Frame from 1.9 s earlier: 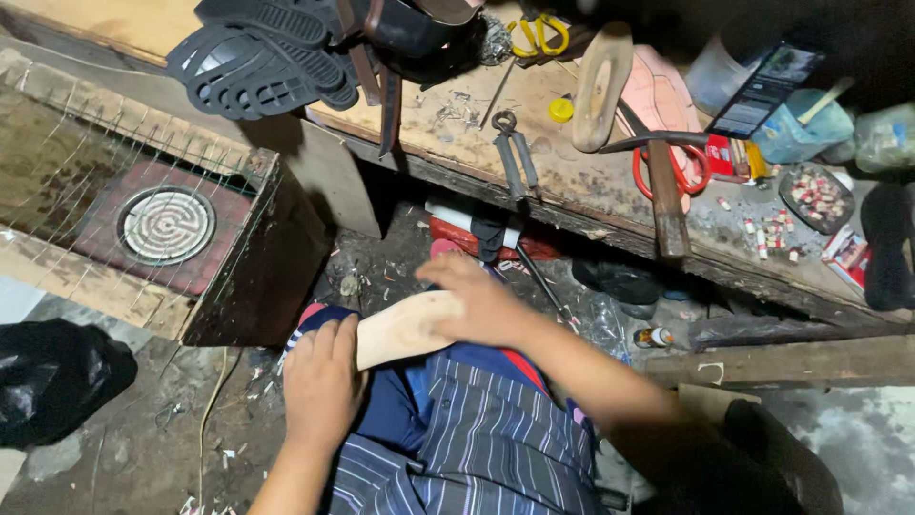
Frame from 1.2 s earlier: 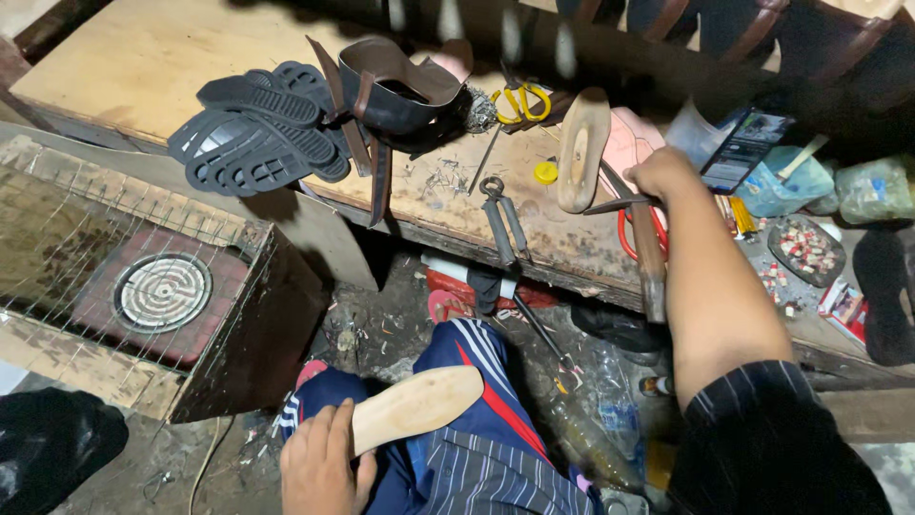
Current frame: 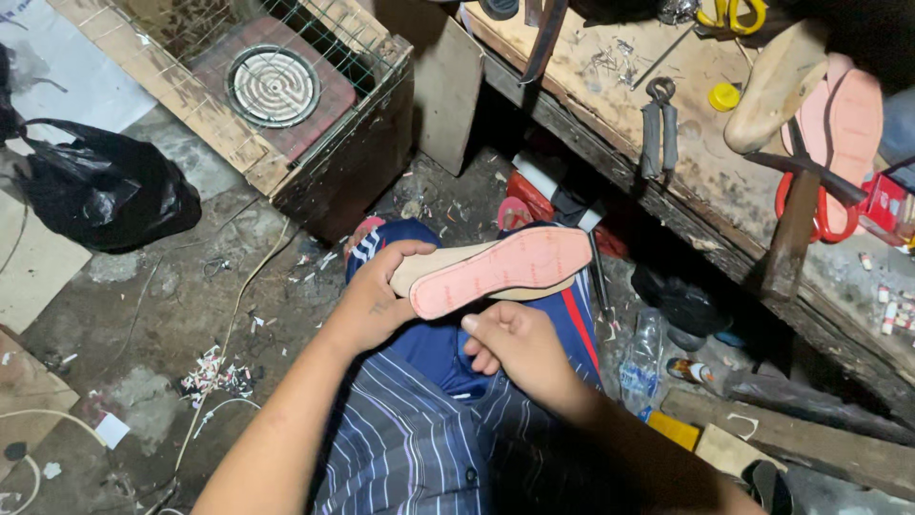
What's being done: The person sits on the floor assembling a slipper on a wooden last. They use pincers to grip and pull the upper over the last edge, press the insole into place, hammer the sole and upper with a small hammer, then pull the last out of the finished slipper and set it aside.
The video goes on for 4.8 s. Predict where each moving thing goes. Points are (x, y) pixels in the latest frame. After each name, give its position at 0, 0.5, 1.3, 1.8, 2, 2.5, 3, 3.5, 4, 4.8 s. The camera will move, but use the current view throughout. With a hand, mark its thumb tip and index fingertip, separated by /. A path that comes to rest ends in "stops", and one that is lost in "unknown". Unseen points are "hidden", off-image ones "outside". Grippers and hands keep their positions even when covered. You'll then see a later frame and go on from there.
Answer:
wooden shoe last: (443, 263) (452, 296) (454, 295) (452, 257) (452, 256) (468, 293) (445, 288) (443, 293) (439, 296) (478, 300)
pink insole: (500, 270) (476, 273) (456, 268) (455, 286) (453, 284) (472, 263) (451, 259) (447, 262) (451, 265) (486, 262)
left hand: (437, 307)/(431, 252) (433, 314)/(430, 251) (394, 271)/(403, 250) (348, 294)/(360, 268) (346, 294)/(360, 268) (393, 268)/(396, 250) (415, 277)/(415, 246) (422, 304)/(414, 248) (423, 310)/(415, 258) (429, 312)/(422, 262)
right hand: (471, 318)/(471, 324) (470, 301)/(460, 256) (504, 283)/(504, 234) (548, 309)/(551, 291) (547, 304)/(549, 292) (561, 268)/(563, 257) (469, 288)/(462, 239) (468, 295)/(460, 249) (461, 299)/(452, 254) (599, 73)/(608, 78)

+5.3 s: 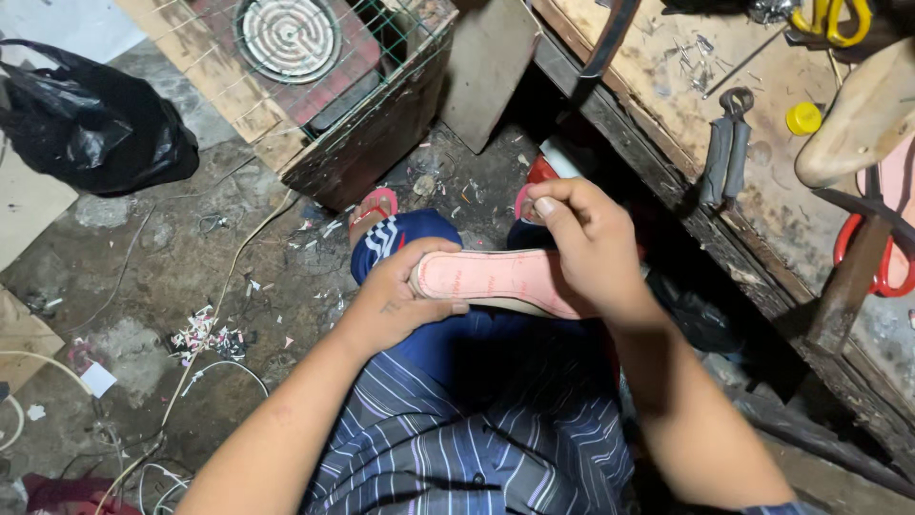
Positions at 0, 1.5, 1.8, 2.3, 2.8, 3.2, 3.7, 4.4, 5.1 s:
wooden shoe last: (508, 305) (510, 304) (488, 300) (423, 279) (420, 280) (517, 253) (508, 300) (507, 295) (521, 296)
pink insole: (508, 278) (516, 280) (477, 273) (562, 278) (559, 277) (555, 281) (522, 277) (518, 271) (538, 272)
small hammer: (855, 272) (855, 272) (855, 272) (855, 272) (855, 272) (855, 272) (873, 236) (565, 289) (468, 302)
right hand: (554, 196)/(545, 188) (606, 145)/(596, 142) (495, 249)/(485, 235) (445, 272)/(441, 262) (436, 280)/(433, 271) (427, 298)/(421, 285) (744, 266)/(804, 245) (576, 333)/(575, 325) (499, 347)/(502, 326)

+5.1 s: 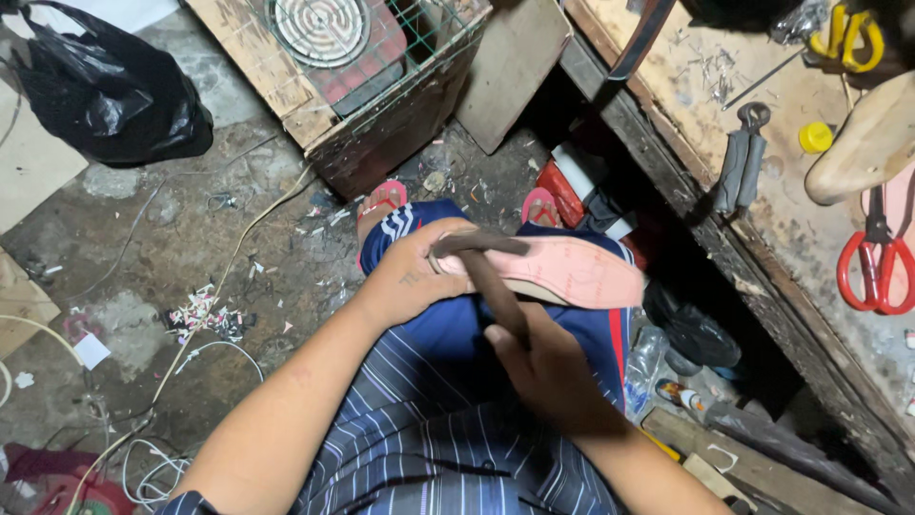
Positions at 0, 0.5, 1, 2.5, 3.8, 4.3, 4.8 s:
wooden shoe last: (532, 290) (516, 289) (556, 249) (432, 261) (419, 263) (475, 346) (550, 330)
pink insole: (550, 269) (535, 268) (552, 163) hidden hidden (515, 262) (563, 299)
small hammer: (490, 286) (837, 260) (849, 292) stops
left hand: (474, 287)/(477, 234) (466, 288)/(463, 245) (569, 294)/(574, 225) (393, 156)/(428, 168) (410, 184)/(412, 162) (513, 325)/(496, 266) (525, 357)/(526, 287)
right hand: (509, 338)/(513, 318) (790, 316)/(842, 301) (680, 328)/(715, 279) (517, 431)/(524, 325) (506, 328)/(504, 266) (515, 309)/(513, 260) (614, 359)/(614, 312)

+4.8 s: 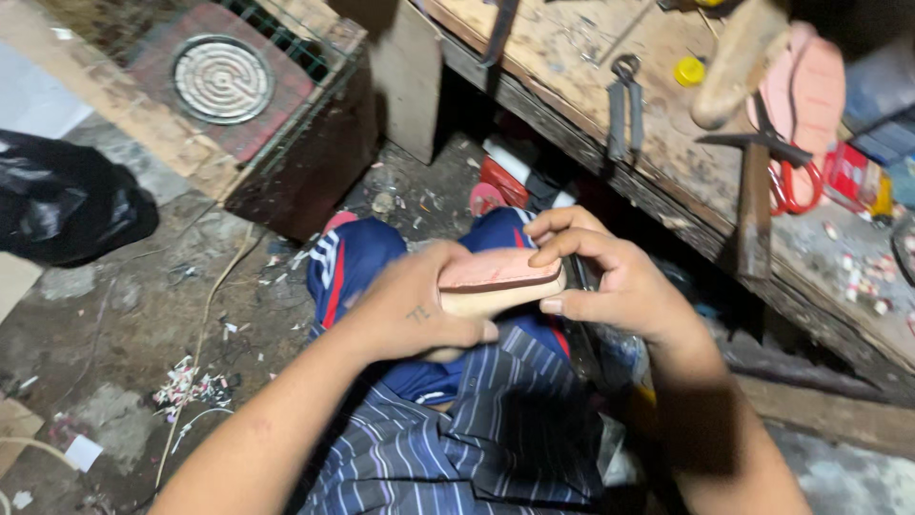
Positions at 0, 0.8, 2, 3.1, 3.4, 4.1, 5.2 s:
wooden shoe last: (489, 300) (388, 281) (394, 277) stops
pink insole: (493, 269) (406, 259) (413, 256) (406, 254) (408, 253) stops
small hammer: (755, 200) (755, 200) (755, 200) (755, 200) (755, 200) (755, 191) (591, 300)
left hand: (475, 332)/(464, 269) (500, 303)/(511, 260) (508, 296)/(516, 251) (506, 294)/(509, 254) (515, 283)/(515, 256) (516, 265)/(509, 262) (517, 297)/(512, 262)
right hand: (548, 310)/(537, 267) (539, 292)/(535, 270) (542, 48)/(549, 43) (527, 267)/(527, 257) (531, 276)/(524, 261) (734, 228)/(774, 208) (573, 338)/(582, 313)

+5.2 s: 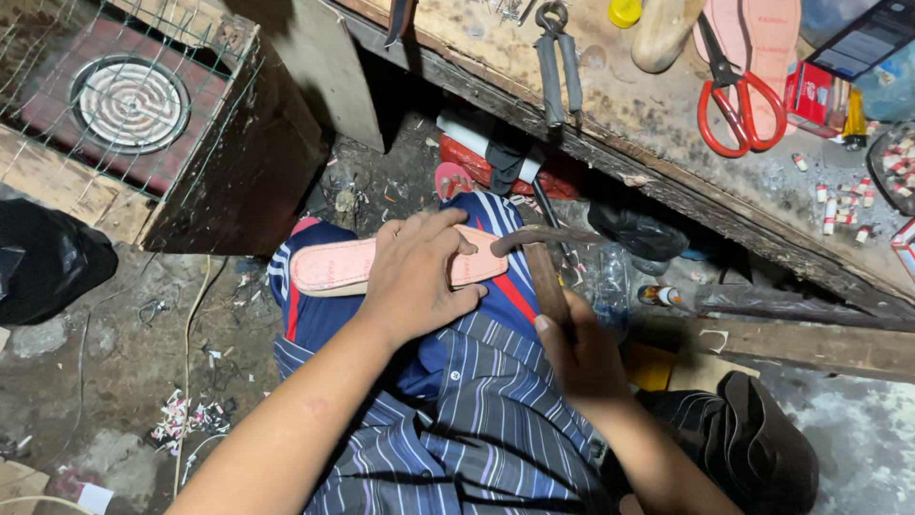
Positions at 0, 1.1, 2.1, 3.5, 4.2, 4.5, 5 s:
wooden shoe last: (346, 290) (346, 289) (362, 329) (100, 135) (113, 122) (112, 124) (118, 134)
pink insole: (357, 263) (356, 263) (389, 220) hidden hidden hidden hidden
small hammer: (548, 283) (547, 269) (697, 152) stops
left hand: (475, 290)/(463, 254) (476, 285)/(462, 226) (374, 290)/(381, 262) (121, 210)/(108, 181) (136, 181)/(123, 161) (130, 185)/(121, 164) (134, 191)/(123, 168)
right hand: (544, 320)/(551, 290) (550, 313)/(552, 291) (418, 277)/(415, 219) (526, 198)/(534, 180) (526, 200)/(533, 182) (519, 199)/(527, 184) (513, 199)/(522, 185)

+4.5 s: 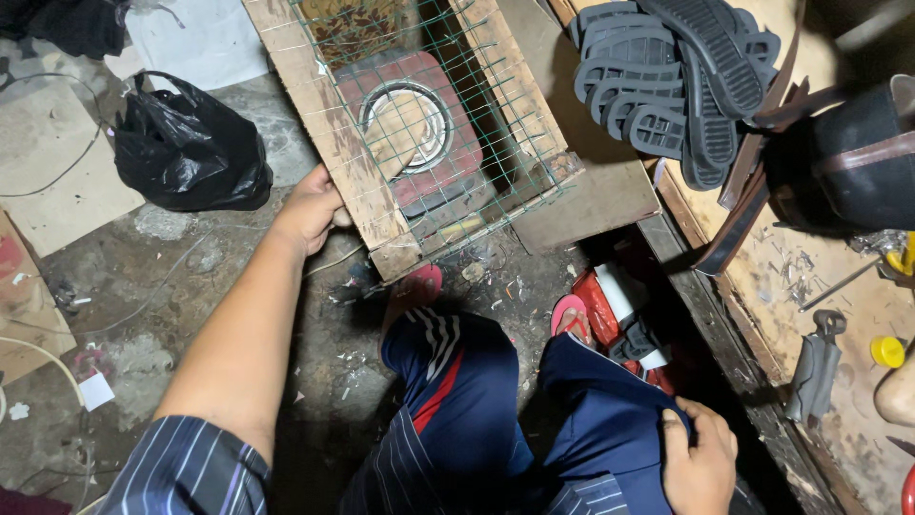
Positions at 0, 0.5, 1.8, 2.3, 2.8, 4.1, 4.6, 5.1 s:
wooden shoe last: (389, 143) (385, 150) (526, 467) outside outside (556, 508) (535, 478) (566, 511)
plain black slipper upper: hidden hidden outside (628, 437) (549, 340) outside outside outside
black slipper upper with brown straps: (844, 160) (844, 160) (844, 160) (844, 160) (844, 160) (844, 160) (821, 166) (909, 167)
left hand: (358, 187)/(358, 163) (355, 191)/(356, 165) (426, 505)/(469, 423) (542, 499)/(591, 469) (453, 403)/(452, 380) (462, 473)/(456, 374) (444, 447)/(442, 376) (479, 424)/(472, 352)
right hand: (668, 415)/(679, 403) (661, 410)/(672, 399) outside (597, 512)/(604, 493) (711, 450)/(693, 383) outside (786, 264)/(804, 242) (800, 275)/(830, 254)

